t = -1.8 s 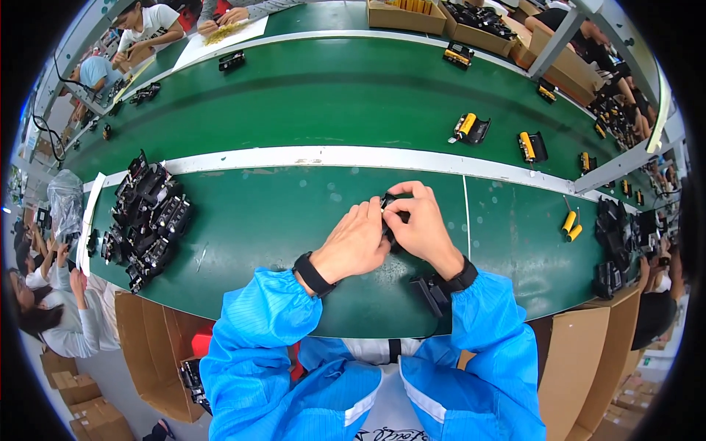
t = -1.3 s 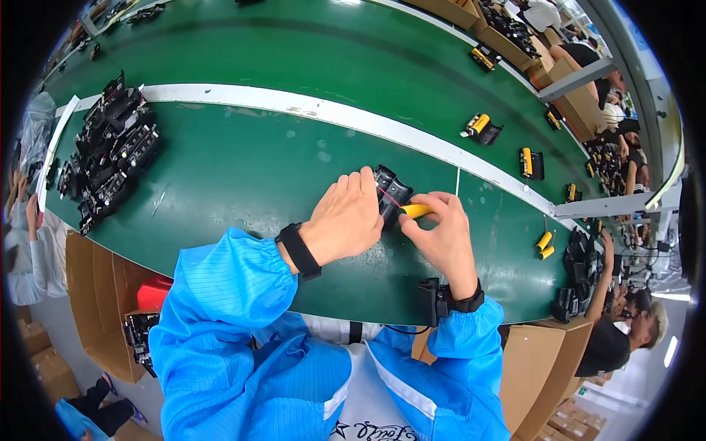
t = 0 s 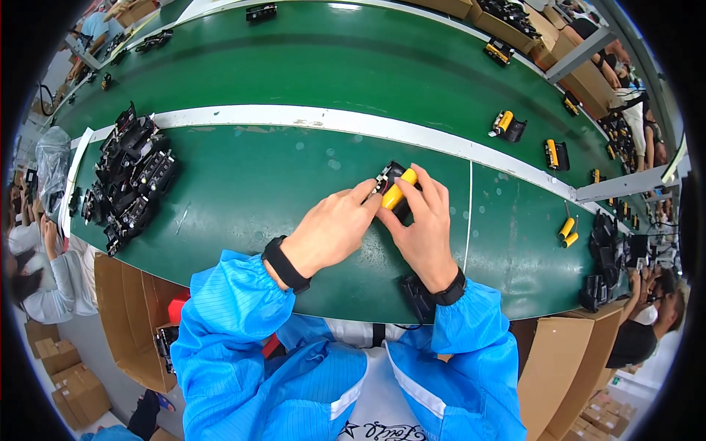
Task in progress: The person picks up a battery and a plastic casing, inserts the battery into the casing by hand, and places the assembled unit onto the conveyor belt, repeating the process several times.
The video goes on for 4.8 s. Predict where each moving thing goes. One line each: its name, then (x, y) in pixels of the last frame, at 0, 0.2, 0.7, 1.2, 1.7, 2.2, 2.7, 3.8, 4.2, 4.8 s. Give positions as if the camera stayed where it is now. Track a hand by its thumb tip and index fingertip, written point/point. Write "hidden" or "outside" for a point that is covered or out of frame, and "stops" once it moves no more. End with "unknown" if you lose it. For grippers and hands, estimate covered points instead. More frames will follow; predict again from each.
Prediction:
black plastic casing: (393, 187) (387, 184) (425, 183) (457, 182) (461, 95) stops
yellow battery: (399, 189) (392, 184) (422, 184) (449, 170) (449, 89) stops
black plastic casing: (261, 13) (261, 13) (261, 13) (261, 13) (261, 13) outside (414, 141) (396, 183) (386, 172) (388, 175)
yellow battery: (567, 227) (567, 227) (567, 227) (551, 229) (531, 232) (510, 242) (491, 207) hidden hidden hidden
left hand: (360, 220)/(378, 200) (355, 217)/(370, 184) (371, 194)/(356, 184) (423, 182)/(404, 171) (374, 44)/(362, 45) (296, 15)/(295, 14) (346, 153)/(375, 154) (376, 201)/(366, 158) (377, 202)/(367, 166) (378, 202)/(368, 175)
right hand: (384, 212)/(398, 181) (374, 211)/(389, 179) (367, 203)/(390, 169) (569, 231)/(575, 229) (533, 220)/(533, 216) (514, 220)/(506, 221) (481, 181)/(469, 179) (394, 184)/(393, 178) (386, 184)/(385, 179) (386, 186)/(389, 180)

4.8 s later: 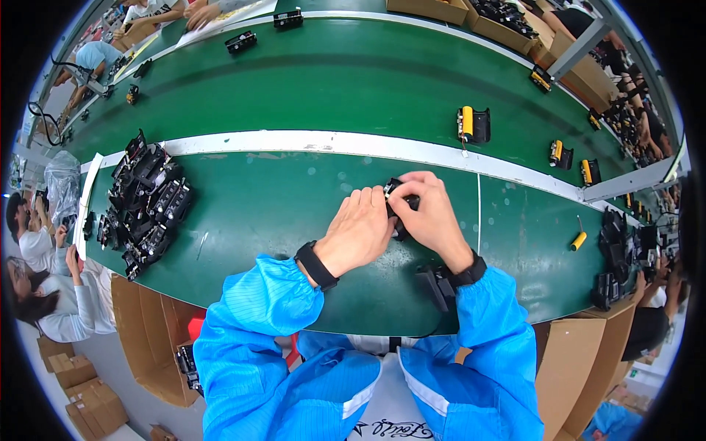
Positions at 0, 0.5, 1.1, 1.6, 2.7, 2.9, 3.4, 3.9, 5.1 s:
black plastic casing: (397, 205) (406, 208) (397, 198) (401, 199) (436, 211) (449, 152) (451, 97) stops
yellow battery: hidden (442, 202) (412, 204) (407, 206) (431, 196) (442, 136) (439, 92) stops
black plastic casing: (240, 43) (240, 43) (240, 43) (240, 43) (240, 43) (240, 43) (298, 34) (386, 74) (413, 221)
yellow battery: (578, 240) (578, 240) (578, 240) (578, 240) (578, 240) (585, 243) (564, 266) (533, 235) hidden
left hand: (390, 221)/(379, 195) (392, 222)/(376, 201) (387, 222)/(374, 198) (371, 228)/(382, 206) (385, 206)/(366, 199) (413, 154)/(395, 156) (299, 38)/(294, 33) (338, 96)/(360, 90) (391, 221)/(381, 179)
right hand: (397, 205)/(400, 199) (430, 218)/(433, 197) (388, 221)/(393, 199) (386, 219)/(389, 196) (523, 198)/(539, 189) (579, 239)/(596, 239) (576, 254)/(576, 251) (543, 217)/(536, 215) (400, 202)/(398, 198)

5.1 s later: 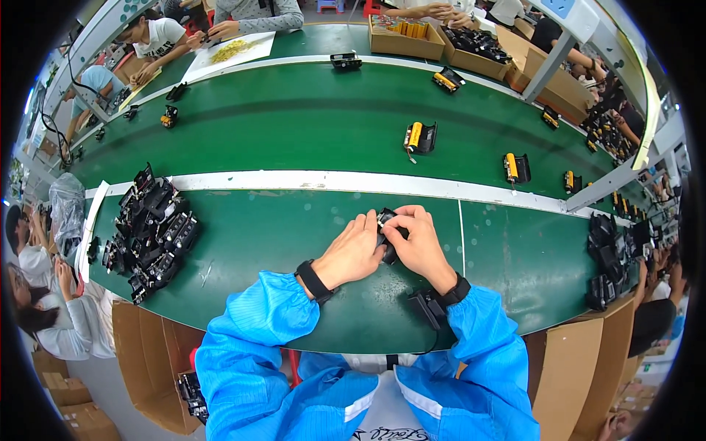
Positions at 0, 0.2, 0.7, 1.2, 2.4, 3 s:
yellow battery: hidden hidden hidden (420, 227) (386, 225) (385, 224)
left hand: (380, 249)/(370, 211) (380, 247)/(370, 211) (379, 248)/(370, 217) (384, 248)/(370, 227) (356, 256)/(365, 235) (355, 255)/(366, 234)
right hand: (387, 230)/(386, 227) (385, 228)/(384, 226) (387, 232)/(389, 228) (414, 242)/(417, 221) (374, 243)/(379, 222) (369, 245)/(379, 215)

